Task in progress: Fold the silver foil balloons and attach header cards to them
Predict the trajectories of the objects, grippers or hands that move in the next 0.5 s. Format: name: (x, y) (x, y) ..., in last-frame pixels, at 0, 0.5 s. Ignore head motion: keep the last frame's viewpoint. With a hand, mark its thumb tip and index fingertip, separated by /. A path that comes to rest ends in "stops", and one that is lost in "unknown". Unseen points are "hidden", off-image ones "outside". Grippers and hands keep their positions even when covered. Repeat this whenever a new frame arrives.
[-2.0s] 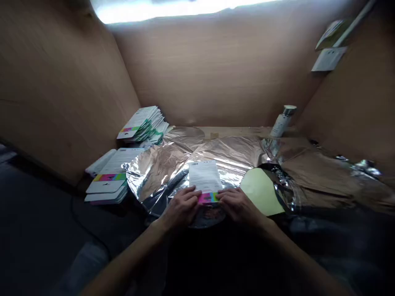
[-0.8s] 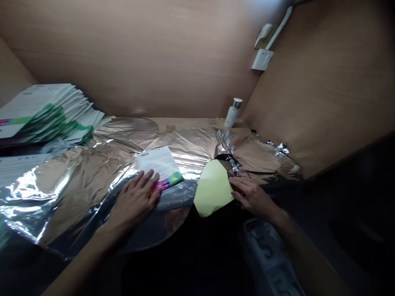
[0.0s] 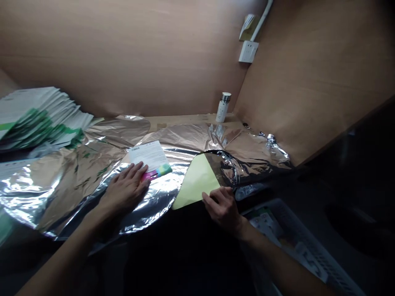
right hand: (208, 202)/(203, 197) (224, 193)/(216, 187)

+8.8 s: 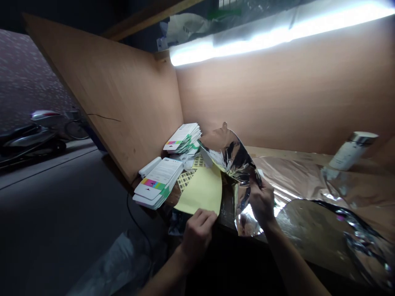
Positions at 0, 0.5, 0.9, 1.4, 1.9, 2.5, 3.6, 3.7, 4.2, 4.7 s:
balloon package with colorful header card: hidden (259, 184) (259, 184) (259, 184) (259, 184) (259, 184) (249, 175) (249, 176) (250, 174) (297, 178)
yellow backing sheet: (202, 192) (212, 235) outside outside (277, 236) (285, 244) stops
stack of silver foil balloons: (238, 164) (226, 184) (226, 184) (230, 176) (229, 179) (223, 175) stops
right hand: (251, 173)/(246, 181) (196, 251)/(197, 200) outside (372, 295)/outside (289, 199)/(289, 197) (296, 232)/(289, 232) (255, 184)/(255, 187) (253, 186)/(253, 188) (256, 179)/(255, 178) (347, 189)/(330, 186)

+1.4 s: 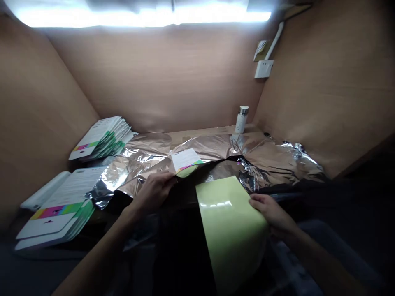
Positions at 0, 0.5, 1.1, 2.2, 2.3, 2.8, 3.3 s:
balloon package with colorful header card: (187, 161) (187, 161) (187, 161) (178, 158) (179, 159) (179, 157) (194, 148)
yellow backing sheet: (231, 230) (205, 196) stops
stack of silver foil balloons: (160, 164) (160, 168) (152, 166) stops
left hand: (176, 181)/(174, 188) (179, 196)/(188, 195) (192, 201)/(189, 197) (191, 194)/(190, 176) (192, 193)/(190, 176) (188, 178)/(182, 165) (175, 161)/(175, 163)
right hand: (245, 201)/(244, 205) (211, 166)/(211, 164) (215, 186)/(212, 189) (187, 164)/(188, 166) (186, 166)/(187, 168) (187, 159)/(187, 158) (220, 145)/(216, 147)

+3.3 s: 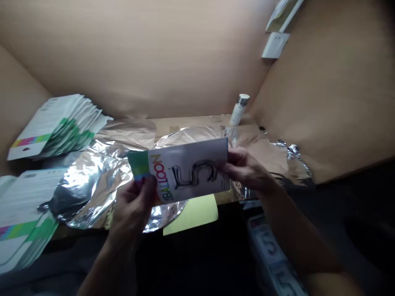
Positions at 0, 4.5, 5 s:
silver foil balloon: hidden (178, 162) (169, 166)
left hand: (156, 182)/(157, 180) (253, 151)/(252, 152) (193, 149)/(194, 148)
right hand: (216, 167)/(210, 164) (262, 112)/(263, 112) (197, 144)/(199, 137)

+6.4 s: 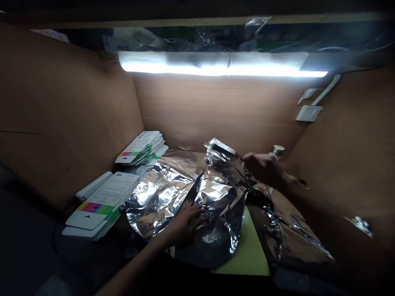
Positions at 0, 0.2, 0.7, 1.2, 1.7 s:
silver foil balloon: (210, 201) (194, 211) (194, 213) (193, 217) (190, 209)
left hand: (201, 218)/(204, 207) (174, 184)/(180, 179) (197, 235)/(200, 214) (211, 196)/(213, 183) (202, 264)/(196, 220)
right hand: (244, 163)/(245, 165) (222, 223)/(221, 227) (228, 206)/(227, 202) (228, 203)/(230, 204) (224, 192)/(228, 191)

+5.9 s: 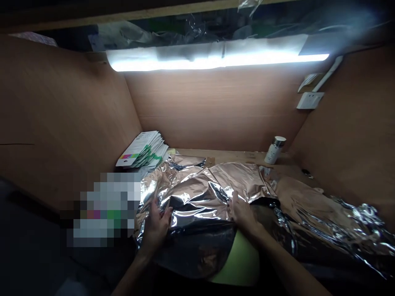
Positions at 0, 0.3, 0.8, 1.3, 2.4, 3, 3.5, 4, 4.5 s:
silver foil balloon: (194, 201) (196, 193) (194, 198) (194, 196) (226, 215) (234, 215) (228, 208) (218, 211) (224, 201)
left hand: (174, 210)/(165, 199) (200, 212)/(196, 199) (198, 211)/(191, 197) (193, 216)/(191, 205) (216, 245)/(221, 218) (215, 233)/(220, 230) (207, 213)/(209, 199) (203, 219)/(204, 222) (216, 201)/(219, 192)
right hand: (231, 204)/(232, 198) (224, 198)/(226, 192) (214, 222)/(209, 211) (216, 219)/(216, 212) (243, 217)/(231, 196) (250, 246)/(238, 241) (236, 225)/(226, 211) (242, 214)/(239, 216) (238, 200)/(240, 200)

